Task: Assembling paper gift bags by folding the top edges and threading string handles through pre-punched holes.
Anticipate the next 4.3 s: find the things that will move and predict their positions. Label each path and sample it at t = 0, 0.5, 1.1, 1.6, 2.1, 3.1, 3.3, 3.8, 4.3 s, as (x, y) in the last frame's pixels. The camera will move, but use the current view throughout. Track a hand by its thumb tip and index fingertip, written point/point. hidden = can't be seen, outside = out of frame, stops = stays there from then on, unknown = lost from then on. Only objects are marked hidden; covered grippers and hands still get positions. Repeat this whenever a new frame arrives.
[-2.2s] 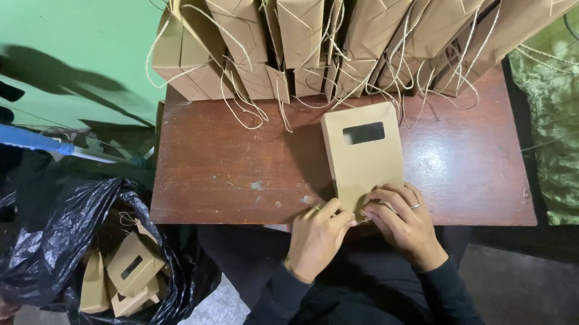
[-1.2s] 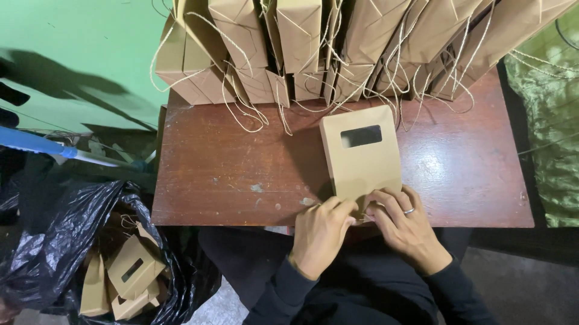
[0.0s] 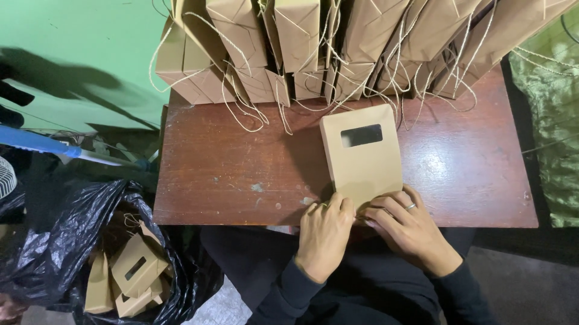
left hand: (348, 208)/(345, 217) (344, 209)/(347, 217) (338, 214)/(348, 216) (343, 212)/(346, 219) (346, 214)/(349, 222) (340, 220)/(350, 215) (342, 221)/(351, 212) (344, 227)/(352, 213) (346, 229)/(352, 212)
right hand: (369, 216)/(366, 212) (368, 209)/(367, 213) (366, 213)/(366, 212) (366, 220)/(364, 217) (365, 214)/(373, 224) (363, 215)/(376, 223) (362, 216)/(372, 220) (360, 216)/(366, 215) (358, 217)/(363, 215)

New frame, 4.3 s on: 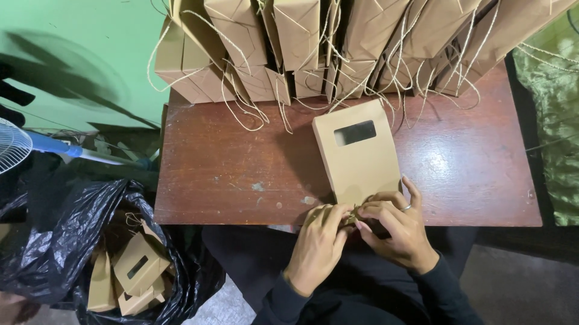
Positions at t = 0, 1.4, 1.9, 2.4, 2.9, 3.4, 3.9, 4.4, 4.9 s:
brown paper gift bag with window: (359, 160) (359, 160) (359, 158) (359, 159) (360, 162) (360, 188) (264, 214) (101, 182) (164, 161)
left hand: (347, 228)/(352, 212) (347, 214)/(348, 216) (349, 214)/(347, 215) (342, 206)/(348, 217) (361, 223)/(338, 201) (321, 232)/(332, 209) (221, 252)/(219, 241) (115, 213)/(118, 209) (158, 158)/(164, 162)
right hand: (358, 217)/(364, 215) (361, 216)/(373, 221) (376, 223)/(367, 216) (380, 224)/(376, 216) (385, 203)/(393, 204) (399, 211)/(401, 217) (377, 210)/(378, 219) (342, 210)/(346, 211) (339, 202)/(346, 210)

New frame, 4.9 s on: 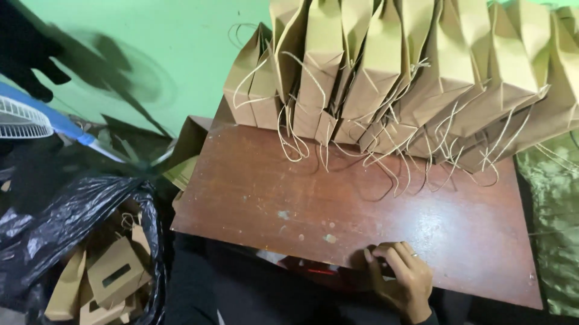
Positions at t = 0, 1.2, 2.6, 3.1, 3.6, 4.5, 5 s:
brown paper gift bag with window and string handles: (288, 43) (288, 43) (256, 7) (432, 300) (404, 289) (406, 276) (406, 275)
left hand: (181, 167)/(183, 172) (175, 108)/(171, 97) (269, 96)/(243, 98) (383, 269)/(360, 270) (403, 307)/(424, 283) (377, 259)/(381, 261) (376, 253)/(384, 256)
right hand: (369, 249)/(375, 258) (370, 255)/(377, 262) (374, 264)/(380, 269) (452, 258)/(441, 257) (408, 279)/(420, 239) (448, 275)/(436, 263) (460, 275)/(452, 277)

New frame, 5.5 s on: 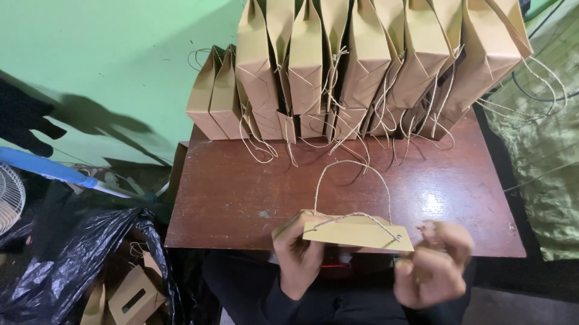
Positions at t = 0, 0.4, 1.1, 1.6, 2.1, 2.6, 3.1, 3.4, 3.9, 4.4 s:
brown paper gift bag with window and string handles: (355, 235) (347, 226) (344, 227) (353, 227) (359, 241) (354, 225) (358, 237) (355, 242) (358, 251) (355, 251)
left hand: (323, 220)/(335, 220) (325, 240)/(327, 242) (377, 272)/(350, 263) (340, 238)/(353, 235) (355, 306)/(395, 219) (371, 274)/(391, 200) (359, 262)/(403, 219) (371, 247)/(396, 225) (375, 298)/(392, 250) (370, 301)/(387, 245)
right hand: (406, 264)/(411, 255) (361, 255)/(381, 242) (359, 262)/(369, 256) (377, 257)/(381, 242) (396, 271)/(389, 228) (393, 255)/(397, 254) (378, 285)/(378, 246) (370, 286)/(383, 258) (420, 269)/(389, 245) (395, 264)/(393, 248)

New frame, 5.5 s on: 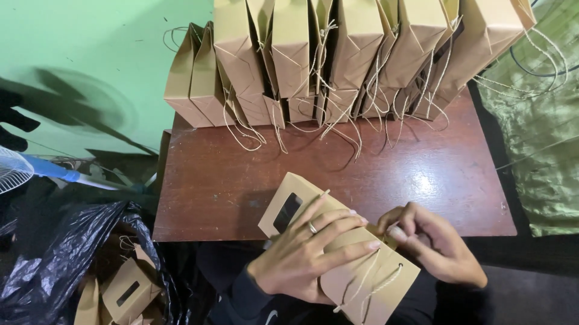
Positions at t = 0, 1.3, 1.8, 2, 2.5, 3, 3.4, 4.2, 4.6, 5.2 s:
brown paper gift bag with window and string handles: (338, 248) (348, 267) (354, 266) (348, 251) (334, 225) (331, 221) (331, 225) (336, 224) (336, 225) (337, 221)
left hand: (353, 302)/(375, 244) outside/(374, 265) outside/(368, 240) (324, 302)/(326, 224) (288, 236)/(301, 209) (291, 218)/(305, 212) (292, 219)/(304, 211) (283, 219)/(306, 210) stops
right hand: (394, 231)/(413, 240) (387, 254)/(379, 256) (398, 239)/(377, 251) (397, 240)/(383, 244) (375, 239)/(368, 240) (416, 232)/(409, 234) (411, 235)/(409, 241) (375, 229)/(376, 225) (387, 232)/(381, 236) (420, 214)/(404, 217)

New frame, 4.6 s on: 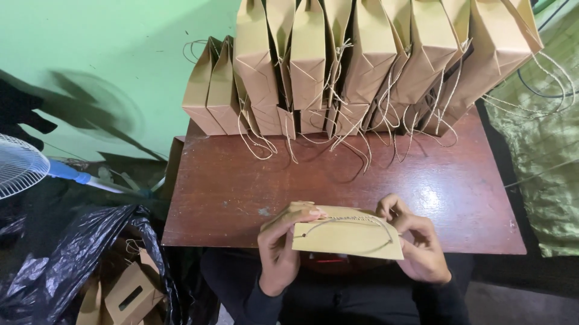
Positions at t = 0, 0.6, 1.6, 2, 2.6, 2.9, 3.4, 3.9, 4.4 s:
brown paper gift bag with window and string handles: (346, 232) (348, 227) (353, 240) (352, 238) (349, 242) (353, 242) (353, 244) (353, 234) (346, 234)
left hand: (295, 224)/(318, 215) (297, 222)/(320, 214) (326, 244)/(335, 234) (331, 250)/(333, 234) (336, 253)/(333, 238) (340, 254)/(339, 239) (323, 245)/(348, 245) (360, 306)/(349, 240) (330, 232)/(333, 231)
right hand: (396, 241)/(390, 244) (429, 224)/(413, 226) (407, 223)/(399, 238) (426, 215)/(429, 226) (404, 225)/(398, 236) (434, 223)/(425, 231) (416, 241)/(414, 253) (410, 207)/(413, 224) (404, 222)/(393, 218)

